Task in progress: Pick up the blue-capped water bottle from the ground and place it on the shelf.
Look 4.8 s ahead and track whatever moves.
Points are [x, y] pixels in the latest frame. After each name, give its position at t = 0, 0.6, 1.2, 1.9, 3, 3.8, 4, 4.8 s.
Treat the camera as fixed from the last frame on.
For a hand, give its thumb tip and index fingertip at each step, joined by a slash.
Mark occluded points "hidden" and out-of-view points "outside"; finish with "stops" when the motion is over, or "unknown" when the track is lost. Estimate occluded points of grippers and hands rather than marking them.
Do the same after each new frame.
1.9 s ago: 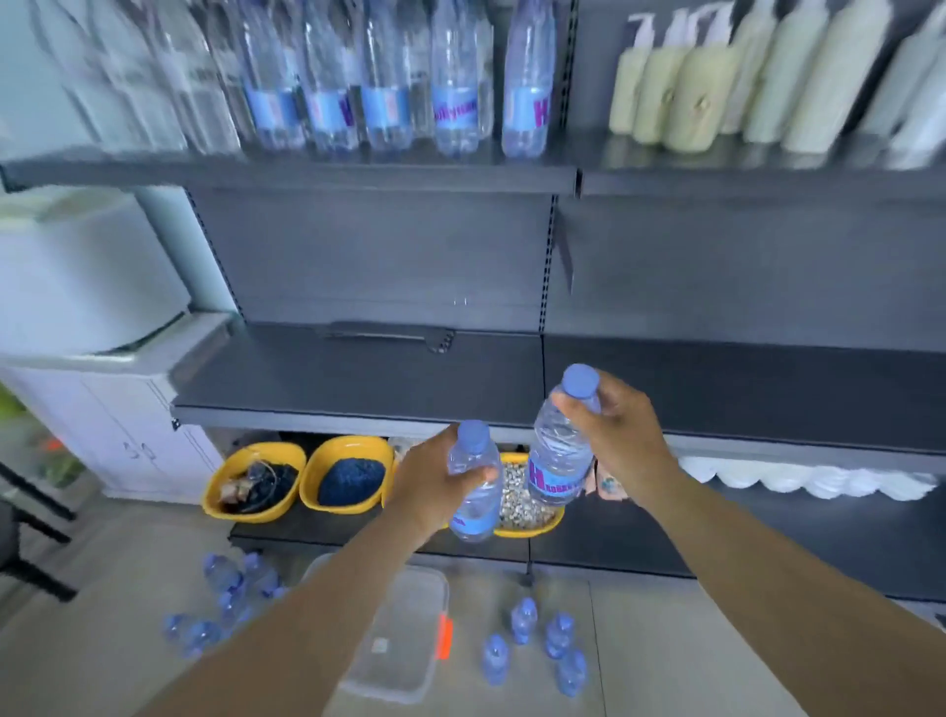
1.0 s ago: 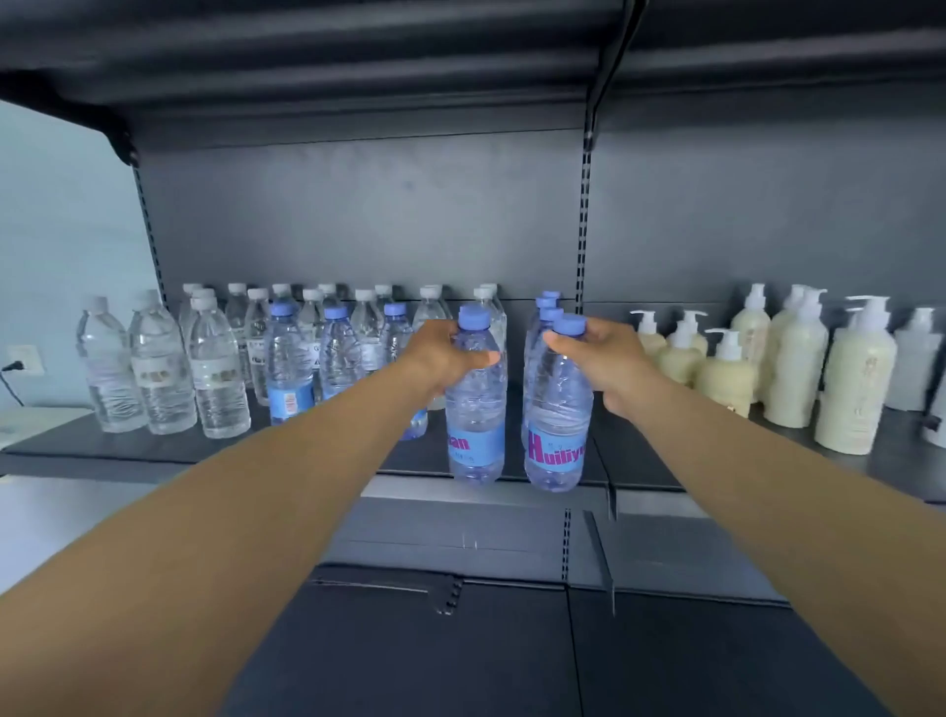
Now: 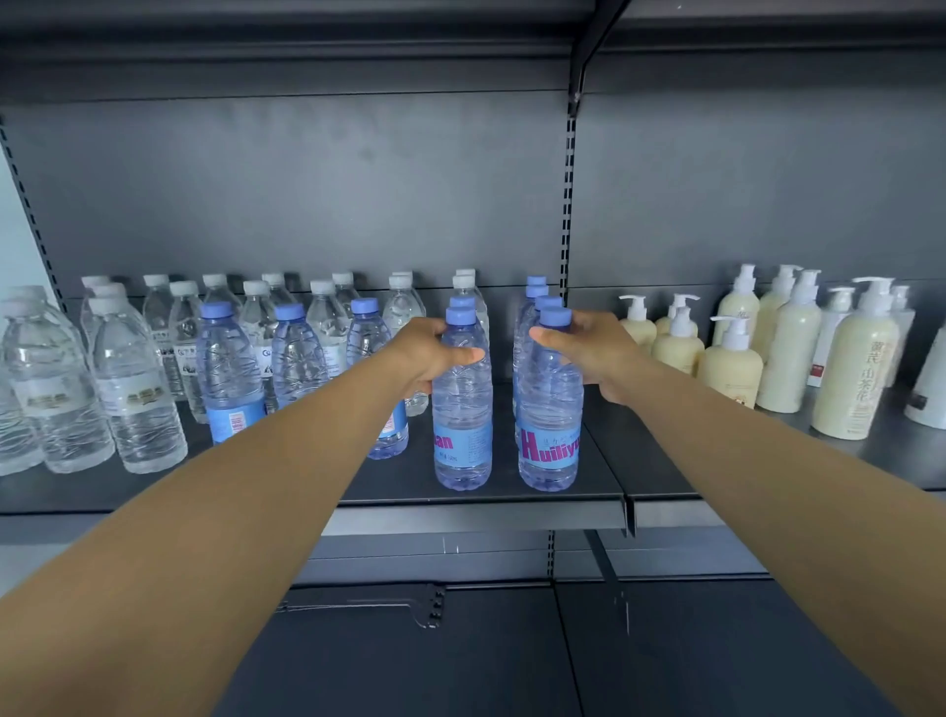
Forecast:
left hand: [486, 350]/[465, 337] [496, 350]/[463, 338] [461, 449]/[422, 359] outside outside outside outside outside
right hand: [532, 329]/[534, 324] [531, 330]/[545, 337] [592, 427]/[628, 356] outside outside outside outside outside

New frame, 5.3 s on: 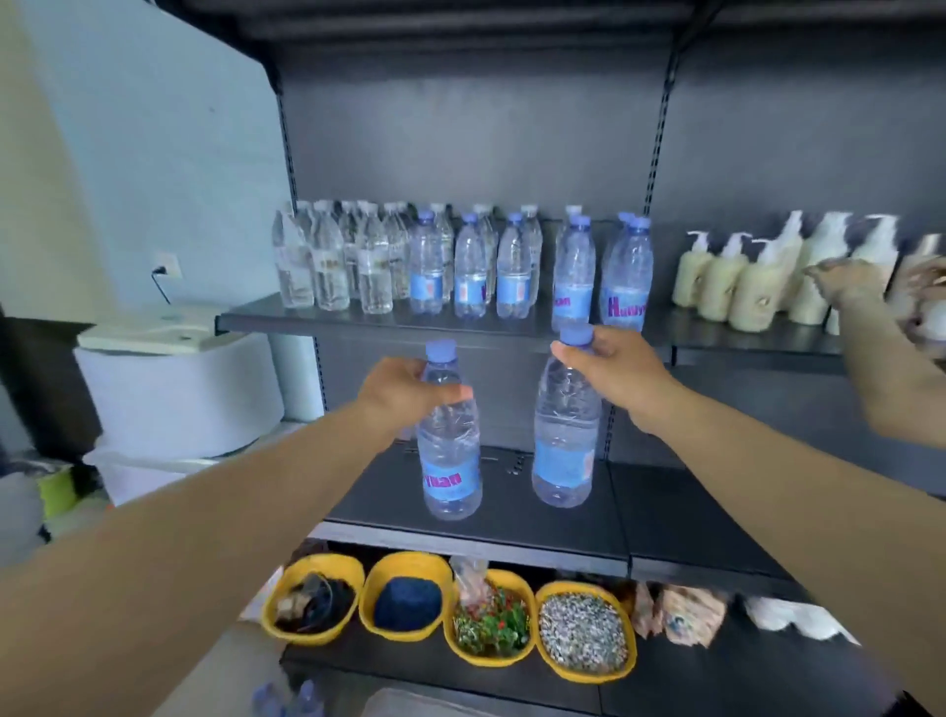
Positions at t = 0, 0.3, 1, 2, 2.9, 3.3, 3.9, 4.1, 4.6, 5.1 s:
blue-capped water bottle: [448, 432] [431, 318] [467, 267] [466, 274] stops
blue-capped water bottle: [566, 418] [537, 312] [517, 270] stops
left hand: [468, 393]/[455, 390] [454, 276]/[429, 280] [483, 240]/[468, 241] [479, 245]/[461, 236] [468, 280]/[457, 233] [456, 338]/[458, 275] [492, 547]/[488, 483] [516, 615]/[500, 555] outside/[539, 694] outside
right hand: [553, 340]/[552, 335] [526, 234]/[526, 236] [513, 221]/[518, 224] [504, 228]/[515, 231] [508, 260]/[528, 233] [514, 325]/[540, 277] [565, 537]/[584, 488] [582, 599]/[600, 560] outside outside

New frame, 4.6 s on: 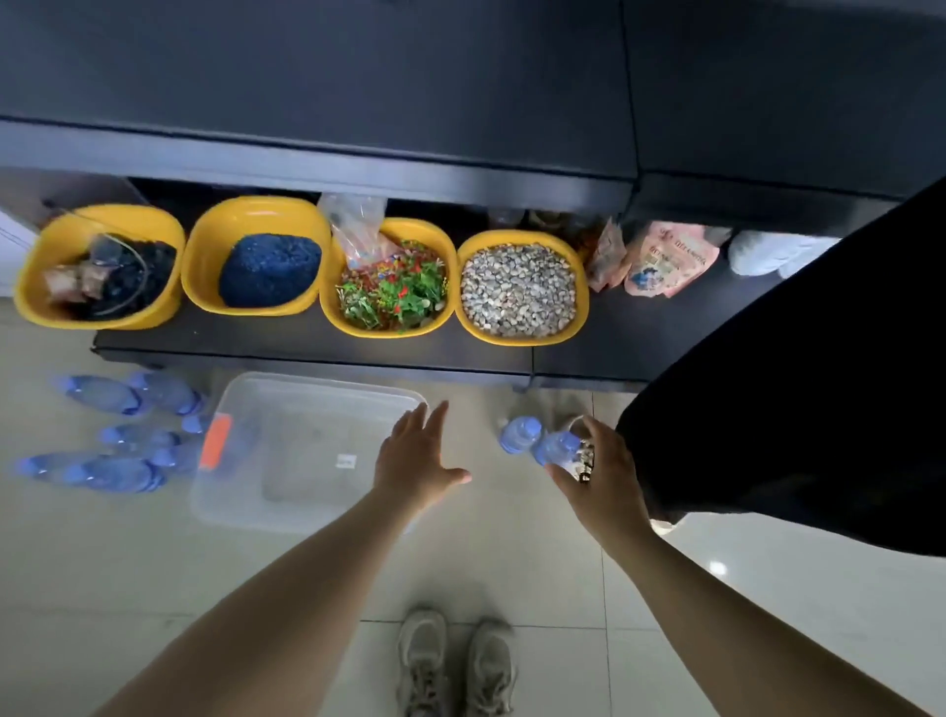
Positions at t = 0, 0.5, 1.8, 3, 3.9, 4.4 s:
blue-capped water bottle: [519, 435] [519, 435] [501, 443] hidden hidden hidden
left hand: [471, 469]/[440, 392] [510, 456]/[485, 413] [517, 452]/[512, 427] unknown
right hand: [549, 469]/[578, 423] [539, 453]/[574, 427] [544, 446]/[552, 428] unknown

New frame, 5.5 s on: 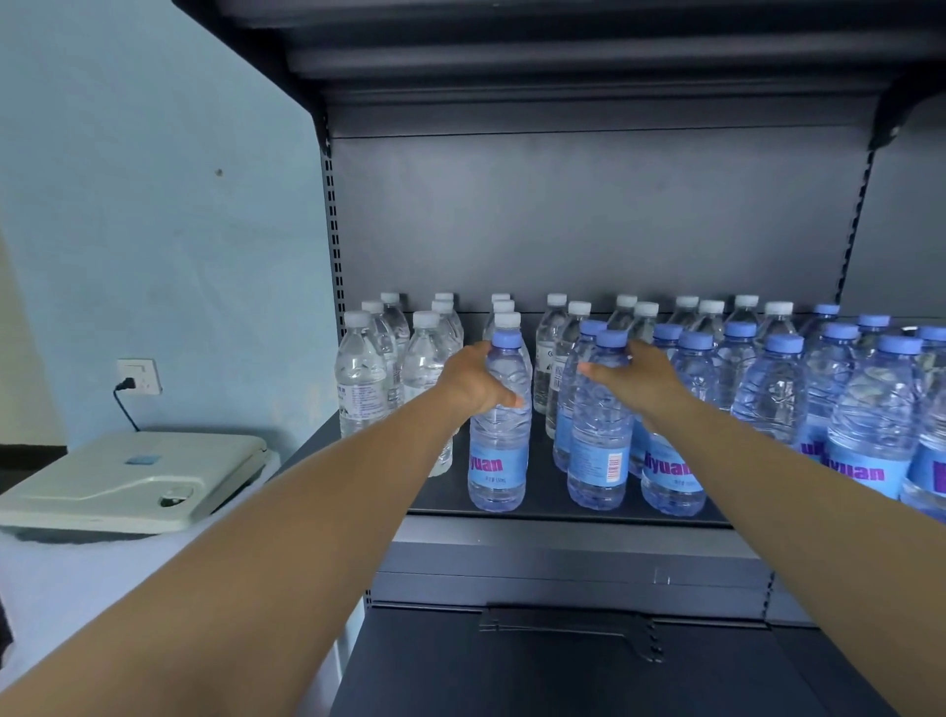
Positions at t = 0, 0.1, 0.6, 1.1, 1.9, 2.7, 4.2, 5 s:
blue-capped water bottle: hidden hidden hidden hidden outside outside outside [276, 709]
left hand: [524, 403]/[493, 345] [520, 402]/[490, 346] [532, 397]/[507, 353] [498, 432]/[475, 366] outside outside outside [317, 645]/[324, 620]
right hand: [580, 360]/[605, 342] [579, 359]/[604, 342] [579, 357]/[610, 339] [575, 390]/[622, 345] outside outside outside [329, 636]/[368, 638]

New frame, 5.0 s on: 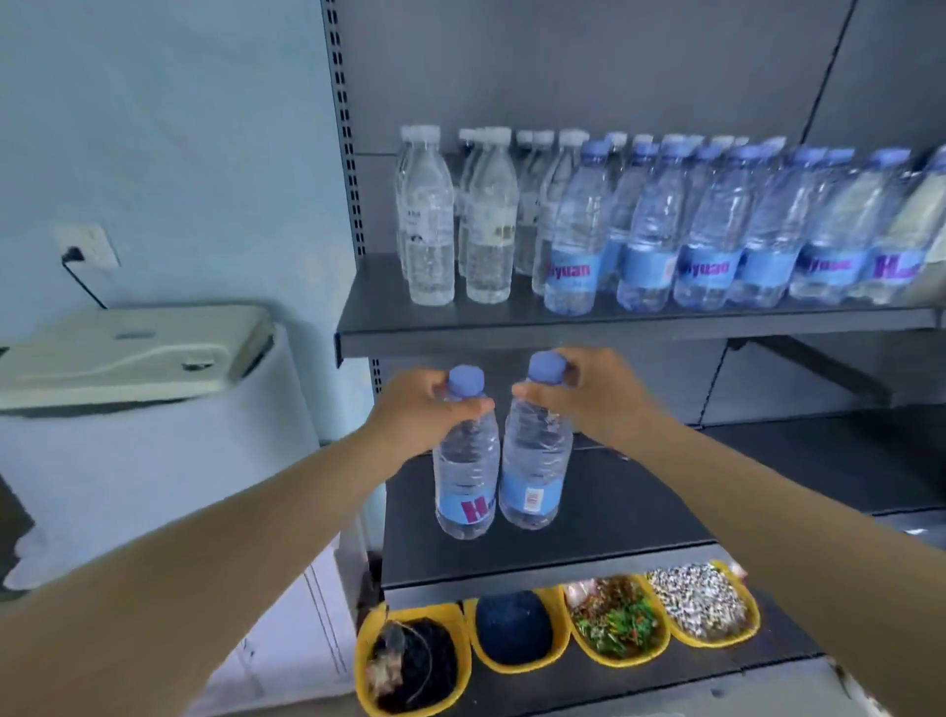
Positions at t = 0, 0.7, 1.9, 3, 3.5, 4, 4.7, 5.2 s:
blue-capped water bottle: [466, 452] [441, 220] [431, 236] [421, 240] stops
blue-capped water bottle: [537, 442] [517, 226] [505, 245] [513, 219] stops
left hand: [492, 402]/[479, 393] [468, 143]/[456, 141] [451, 171]/[436, 171] [393, 382]/[381, 329] [396, 676]/[381, 623] outside outside outside
right hand: [511, 388]/[535, 391] [500, 131]/[525, 148] [482, 167]/[502, 165] [474, 365]/[488, 305] [462, 647]/[468, 587] outside outside outside

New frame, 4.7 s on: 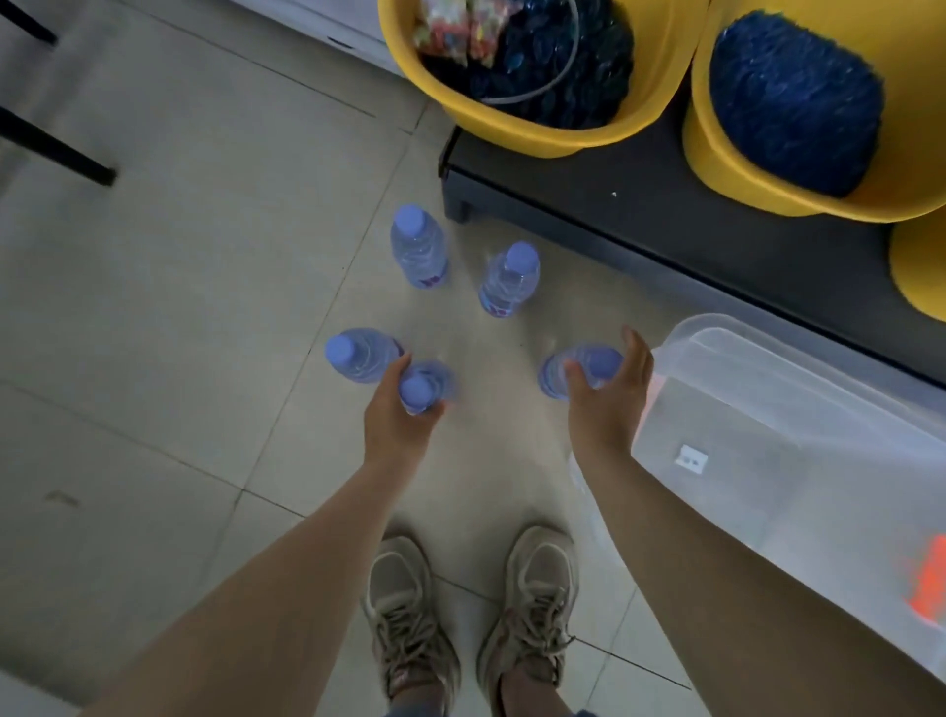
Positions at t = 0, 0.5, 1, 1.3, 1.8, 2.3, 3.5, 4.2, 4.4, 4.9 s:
blue-capped water bottle: [426, 386] [427, 386] [425, 400] [409, 408] hidden hidden hidden hidden hidden hidden
blue-capped water bottle: [578, 371] [568, 375] [558, 382] [595, 390] hidden hidden hidden hidden hidden hidden
right hand: [568, 356]/[621, 324] [556, 381]/[579, 351] [548, 377]/[568, 348] [566, 379]/[601, 336] unknown

